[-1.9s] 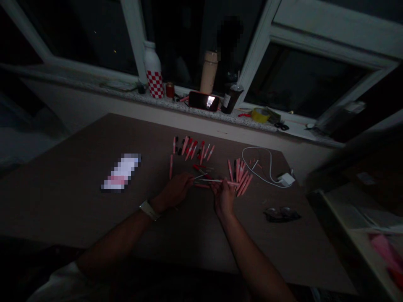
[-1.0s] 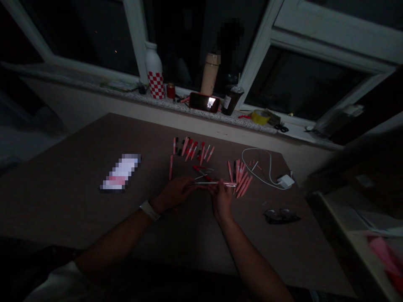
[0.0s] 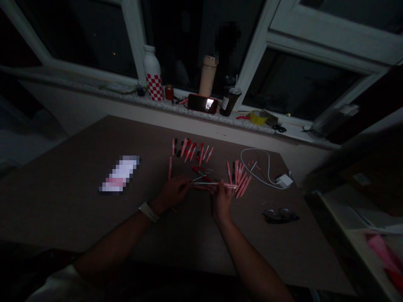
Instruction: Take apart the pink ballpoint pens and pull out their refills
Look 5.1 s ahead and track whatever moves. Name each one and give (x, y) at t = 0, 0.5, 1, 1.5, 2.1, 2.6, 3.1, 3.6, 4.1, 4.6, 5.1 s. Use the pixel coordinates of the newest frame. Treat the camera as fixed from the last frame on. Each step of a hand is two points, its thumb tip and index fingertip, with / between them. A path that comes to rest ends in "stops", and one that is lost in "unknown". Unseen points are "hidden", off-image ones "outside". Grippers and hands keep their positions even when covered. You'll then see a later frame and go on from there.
pink pen barrel: (227, 185) (225, 186) (228, 185) (225, 182) (217, 183) (218, 184) (223, 183) (223, 189) hidden hidden hidden
white pen refill: (205, 184) (204, 184) (205, 184) (202, 188) (201, 190) (201, 190) (201, 190) (201, 190) (200, 192) (205, 182) (207, 179)
right hand: (221, 181)/(221, 184) (219, 181)/(219, 184) (221, 180)/(221, 184) (218, 179)/(219, 183) (209, 184)/(210, 183) (209, 185)/(218, 178) (215, 181)/(221, 180) (220, 183)/(218, 180) (207, 194)/(205, 193) (212, 187)/(210, 186) (214, 186)/(213, 186)

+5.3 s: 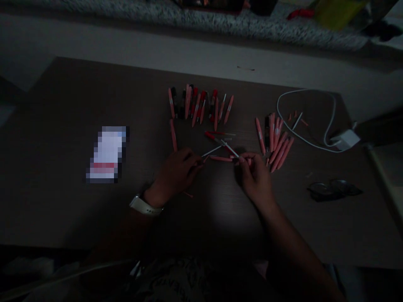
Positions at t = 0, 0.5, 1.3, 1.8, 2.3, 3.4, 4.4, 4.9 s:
pink pen barrel: hidden (255, 162) (247, 165) (244, 167) (249, 166) (242, 169) hidden hidden
white pen refill: (230, 149) (234, 153) (222, 168) (220, 167) (220, 165) (217, 167) (225, 170) (226, 174)
left hand: (201, 167)/(202, 162) (197, 168)/(200, 167) (197, 165)/(204, 163) (198, 168)/(205, 163) (196, 164)/(203, 159) (201, 165)/(203, 164) (204, 167)/(206, 166) (206, 172)/(208, 170)
right hand: (242, 159)/(239, 158) (244, 157)/(243, 157) (234, 166)/(234, 169) (231, 167)/(231, 170) (234, 166)/(234, 168) (227, 168)/(226, 169) (263, 147)/(251, 159) (229, 166)/(231, 161)

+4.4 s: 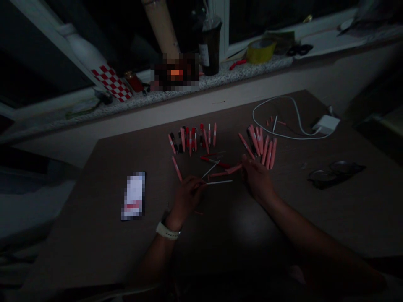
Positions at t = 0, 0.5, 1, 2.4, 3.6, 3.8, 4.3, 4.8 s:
pink pen barrel: hidden hidden hidden (229, 166) (222, 174) (221, 174) (222, 178) (224, 182)
left hand: (205, 185)/(206, 184) (209, 189)/(210, 187) (206, 177)/(209, 175) (209, 178)/(206, 177) (214, 180)/(216, 176) (214, 180)/(216, 177) (215, 181)/(216, 178) (212, 184)/(217, 178)
right hand: (241, 156)/(239, 168) (227, 178)/(227, 174) (227, 181)/(226, 176) (234, 164)/(234, 165) (226, 172)/(225, 171) (225, 173)/(224, 171) (222, 179)/(221, 176) (220, 183)/(217, 178)

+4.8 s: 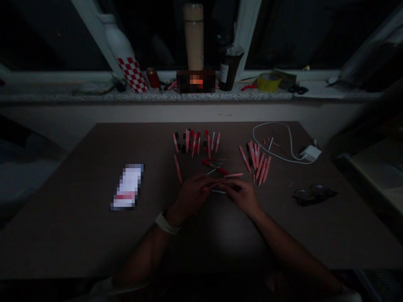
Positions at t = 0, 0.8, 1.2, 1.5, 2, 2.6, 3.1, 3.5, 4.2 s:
pink pen barrel: (224, 185) (224, 181) (230, 177) (231, 176) (227, 182) (225, 185) (224, 188) (230, 179) (234, 175)
white pen refill: (219, 191) (219, 191) (219, 191) (219, 191) (219, 191) (219, 191) (219, 191) (219, 191) (215, 174)
left hand: (213, 186)/(218, 182) (203, 183)/(209, 179) (211, 186)/(214, 182) (214, 188)/(218, 184) (204, 183)/(212, 178) (207, 185)/(214, 182) (213, 186)/(216, 183) (208, 189)/(212, 186) (197, 177)/(200, 176)
right hand: (220, 186)/(218, 181) (225, 182)/(224, 180) (231, 174)/(234, 166) (233, 173)/(237, 169) (223, 183)/(218, 177) (220, 187)/(218, 182) (217, 190)/(217, 185) (229, 178)/(231, 176) (230, 175)/(232, 170)

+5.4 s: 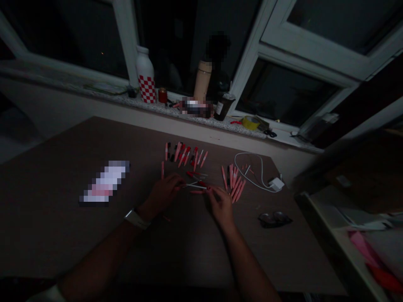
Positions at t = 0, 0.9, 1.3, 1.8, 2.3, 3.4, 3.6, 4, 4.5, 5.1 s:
pink pen barrel: (212, 190) hidden hidden hidden hidden (200, 201) (201, 200) (197, 201) stops
white pen refill: (196, 186) (195, 194) (192, 197) (198, 189) (195, 192) hidden hidden hidden hidden hidden
pink pen grip section: (197, 192) (201, 197) hidden hidden hidden (187, 196) (188, 195) (187, 194) (186, 191) (188, 190)
left hand: (182, 185)/(185, 185) (186, 191)/(190, 189) (189, 188)/(187, 184) (184, 185)/(183, 181) (184, 186)/(186, 186) (193, 199)/(193, 196) (195, 199)/(193, 194) (193, 197)/(191, 192) (194, 199)/(192, 191) (195, 200)/(193, 194)
right hand: (208, 191)/(206, 187) (198, 197)/(192, 191) (194, 204)/(187, 193) (201, 197)/(194, 188) (201, 199)/(194, 189) (197, 203)/(192, 196) (198, 201)/(193, 195) (195, 202)/(189, 196) (196, 198)/(189, 199) (197, 195)/(189, 197)

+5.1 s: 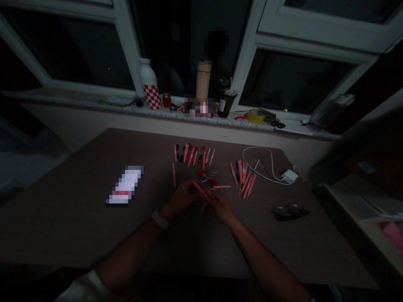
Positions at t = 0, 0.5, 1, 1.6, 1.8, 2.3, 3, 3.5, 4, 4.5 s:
pink pen grip section: (198, 187) (198, 185) (194, 181) (194, 182) (194, 182) (193, 183) (193, 182) stops
left hand: (206, 196)/(204, 191) (205, 192)/(203, 190) (201, 187)/(199, 186) (201, 187)/(200, 187) (201, 188)/(200, 187) (200, 189)/(198, 187) (200, 187)/(197, 186) (199, 186)/(196, 187) stops
right hand: (207, 191)/(200, 194) (203, 197)/(204, 193) (206, 192)/(203, 195) (208, 191)/(204, 195) (206, 192)/(205, 193) (206, 191)/(205, 195) (206, 191)/(204, 197) (209, 189)/(205, 201) (208, 190)/(204, 197) (205, 193)/(204, 192)

